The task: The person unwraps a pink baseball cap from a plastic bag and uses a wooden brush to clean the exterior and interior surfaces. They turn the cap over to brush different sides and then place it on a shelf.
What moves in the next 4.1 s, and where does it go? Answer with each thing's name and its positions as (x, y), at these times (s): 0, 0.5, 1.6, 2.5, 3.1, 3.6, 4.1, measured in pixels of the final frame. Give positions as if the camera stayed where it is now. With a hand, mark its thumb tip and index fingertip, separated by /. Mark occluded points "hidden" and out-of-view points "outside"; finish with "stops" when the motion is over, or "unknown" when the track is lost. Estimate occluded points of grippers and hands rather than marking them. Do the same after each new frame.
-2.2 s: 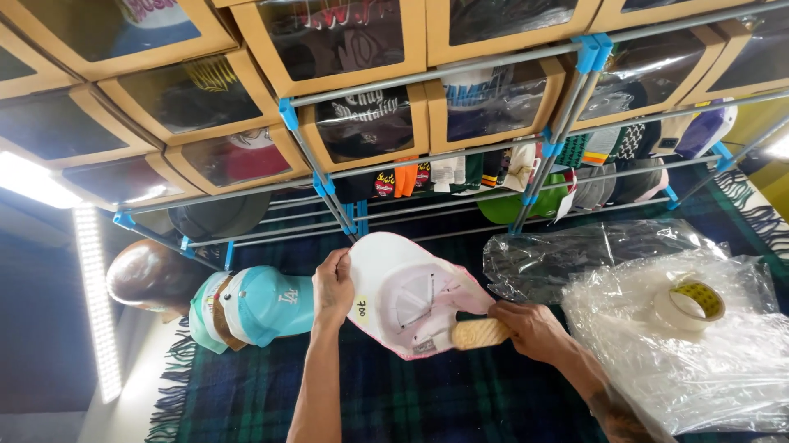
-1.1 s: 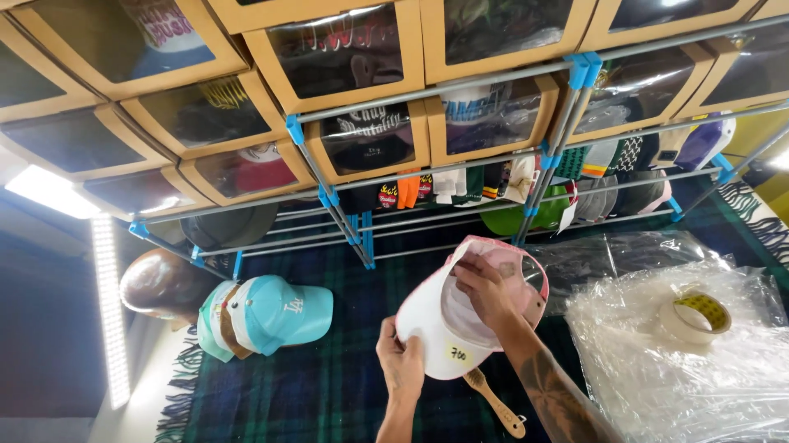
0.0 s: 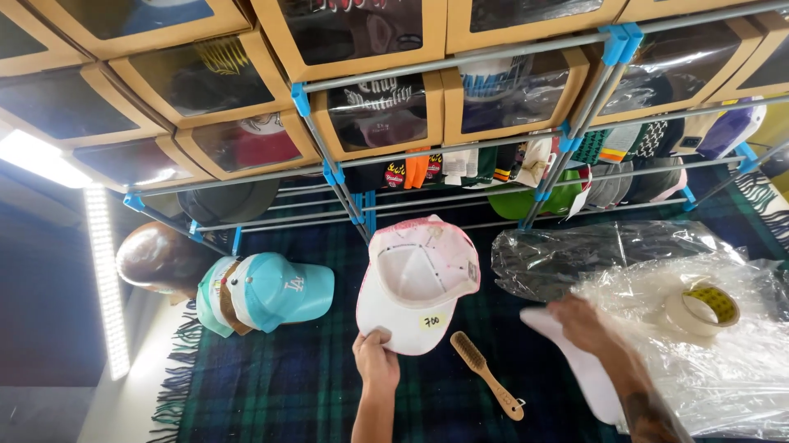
pink baseball cap: (417, 281) (449, 282) (457, 267) (426, 256) (409, 249) (414, 242) (409, 249)
wooden brush: (486, 374) (486, 374) (451, 322) (429, 312) (426, 315) (434, 300) (455, 285)
white curved cardboard cap insert: (582, 367) (547, 352) stops
left hand: (387, 337)/(383, 320) (434, 345)/(421, 306) (438, 314)/(446, 305) (399, 290)/(425, 283) (386, 289)/(410, 286) (397, 287)/(408, 277) (393, 287)/(406, 280)
right hand: (566, 318)/(549, 320) (475, 313)/(466, 309) (458, 320)/(449, 297) (439, 337)/(441, 299) (437, 340)/(437, 301) (446, 319)/(443, 288) (460, 309)/(467, 275)

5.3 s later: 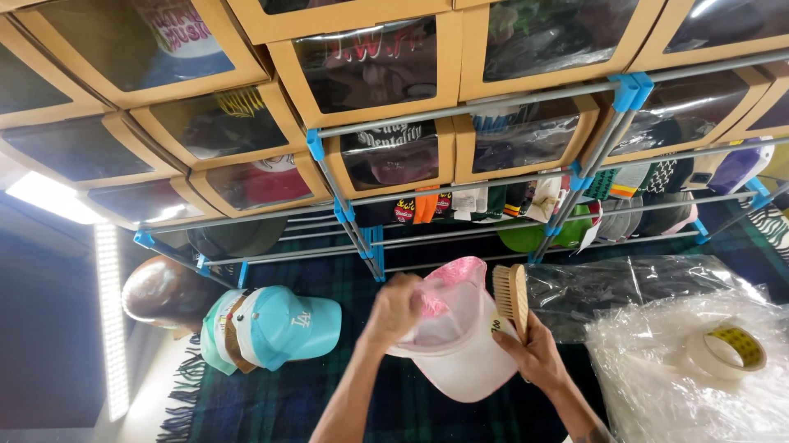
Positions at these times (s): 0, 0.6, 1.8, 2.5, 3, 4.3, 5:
pink baseball cap: (459, 327) (478, 337) (459, 299) (467, 281) (482, 293) (481, 328) (450, 307)
wooden brush: (515, 310) (504, 293) (461, 336) (479, 319) (456, 324) (474, 269) (484, 280)
left hand: (415, 292)/(424, 285) (473, 322)/(475, 292) (415, 302)/(424, 293) (432, 284)/(436, 262) (430, 298)/(430, 280) (430, 295)/(445, 289) (397, 288)/(408, 280)
right hand: (495, 334)/(496, 308) (504, 322)/(513, 310) (470, 362)/(451, 360) (498, 343)/(472, 321) (465, 328)/(456, 304) (485, 299)/(485, 272) (489, 299)/(479, 277)

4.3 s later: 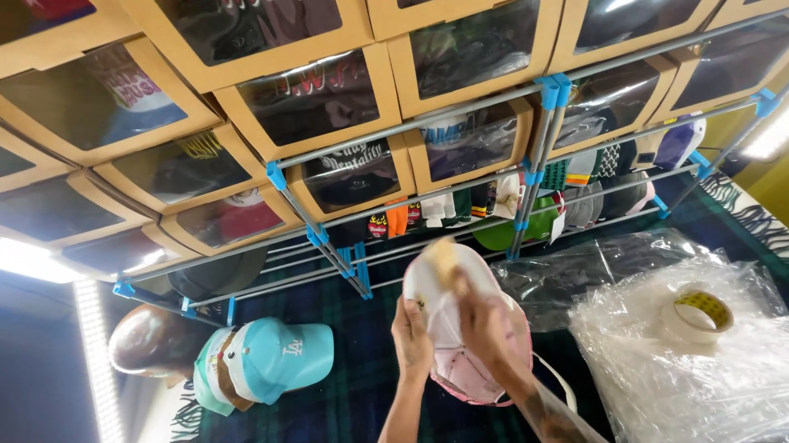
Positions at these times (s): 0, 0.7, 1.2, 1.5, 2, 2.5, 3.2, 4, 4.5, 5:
pink baseball cap: (462, 326) (431, 310) (434, 291) (437, 291) (423, 297) (449, 297) (439, 302) (399, 284) (400, 303) (391, 303)
wooden brush: (449, 271) (458, 280) (435, 348) (489, 297) (460, 288) (437, 336) (434, 349) (497, 313) (464, 322) (443, 342)
left hand: (409, 302)/(424, 294) (376, 300)/(388, 290) (379, 313)/(380, 295) (376, 325)/(385, 319) (384, 293)/(385, 272) (406, 295)/(410, 276) (392, 307)/(398, 294) (399, 329)/(418, 322) (386, 341)/(378, 325) (368, 335)/(377, 312)
right hand: (463, 298)/(460, 272) (465, 297)/(452, 277) (445, 339)/(432, 338) (491, 275)/(477, 269) (474, 310)/(456, 278) (443, 351)/(446, 357) (430, 350)/(424, 326) (505, 311)/(471, 309) (449, 338)/(446, 335) (455, 348)/(465, 356)

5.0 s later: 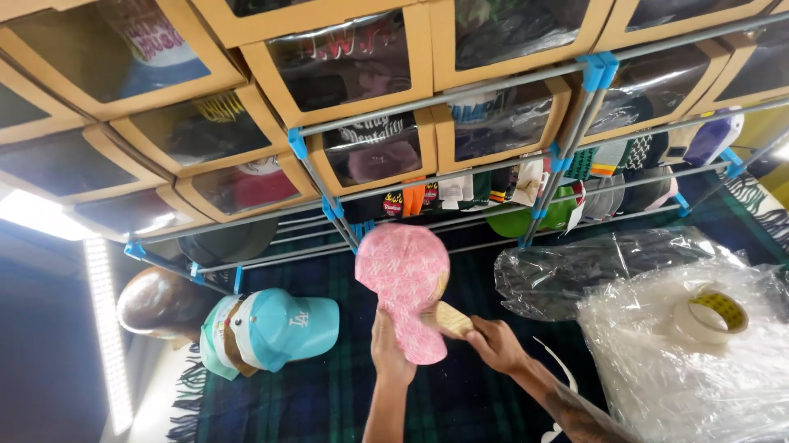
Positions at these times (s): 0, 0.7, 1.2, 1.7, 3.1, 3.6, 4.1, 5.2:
pink baseball cap: (404, 283) (424, 307) (406, 323) (423, 314) (470, 276) (455, 291) (471, 287) (438, 283)
wooden brush: (459, 325) (479, 262) (485, 277) (509, 350) stops
white curved cardboard cap insert: (566, 372) (566, 372) (566, 372) (566, 372) (566, 372) (566, 372) (566, 372) (584, 384)
left hand: (381, 312)/(390, 290) (387, 311)/(404, 288) (396, 335)/(392, 334) (397, 309)/(389, 293) (411, 275)/(395, 248) (387, 261)/(396, 230) (467, 325)/(462, 322) (414, 315)/(426, 322)
right hand: (467, 331)/(475, 340) (483, 275)/(500, 297) (481, 293)/(500, 312) (467, 378)/(479, 316) (529, 284)/(519, 295) (495, 318)/(494, 305) (486, 334)/(489, 310) (560, 387)/(560, 354)

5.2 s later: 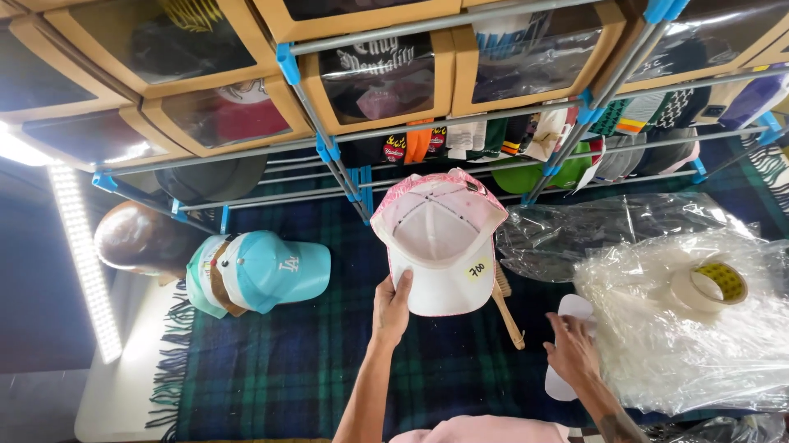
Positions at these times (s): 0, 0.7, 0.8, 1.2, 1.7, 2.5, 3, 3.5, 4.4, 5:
pink baseball cap: (438, 240) (424, 239) (424, 239) (445, 232) (464, 259) (479, 266) (477, 265) (465, 251) (473, 273) (460, 277)
white curved cardboard cap insert: (570, 345) (566, 373) (549, 355) (465, 262) (492, 265) (499, 266) (501, 266) (488, 258) (528, 298) (511, 309)
left hand: (410, 272)/(421, 279) (396, 270)/(408, 273) (397, 270)/(410, 276) (418, 276)/(420, 282) (434, 291)/(434, 307) (436, 293)/(430, 313) (434, 286)/(428, 307) (421, 281)/(426, 295) (429, 295)/(429, 311) (425, 299)/(416, 318)
right hand: (545, 345)/(549, 314) (574, 334)/(566, 342) (548, 326)/(550, 330) (466, 275)/(467, 278) (462, 261)/(464, 239) (464, 227)/(483, 212) (463, 216)/(480, 198) (455, 241)/(461, 225) (446, 231)/(478, 225) (422, 239)/(441, 215)

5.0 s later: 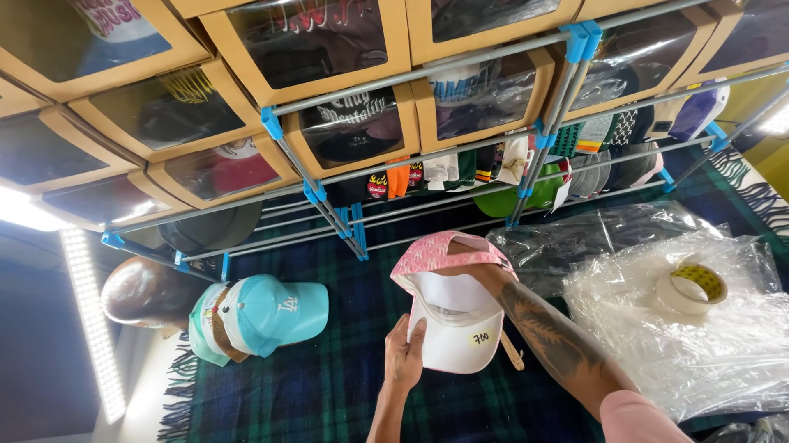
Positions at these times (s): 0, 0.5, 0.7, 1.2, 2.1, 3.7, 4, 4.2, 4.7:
pink baseball cap: (452, 298) (455, 299) (453, 296) (450, 300) (451, 289) (443, 284) (419, 268) (405, 262) (443, 284)
white curved cardboard cap insert: (454, 293) (452, 293) (445, 296) (444, 300) (443, 284) (436, 285) (407, 268) (400, 261) hidden
left hand: (421, 322)/(414, 343) (417, 324)/(410, 344) (415, 321)/(411, 337) (412, 324)/(416, 334) (412, 313)/(412, 327) (404, 307)/(416, 304) (383, 304)/(388, 289) (384, 306)/(382, 287) (415, 279)/(424, 238)
right hand: (411, 263)/(429, 241) (418, 268)/(444, 270) (416, 264)/(429, 261) (412, 271)/(431, 264) (411, 250)/(418, 261) (399, 258)/(411, 249) (425, 253)/(429, 250) (447, 292)/(460, 282) (464, 317)/(458, 303)

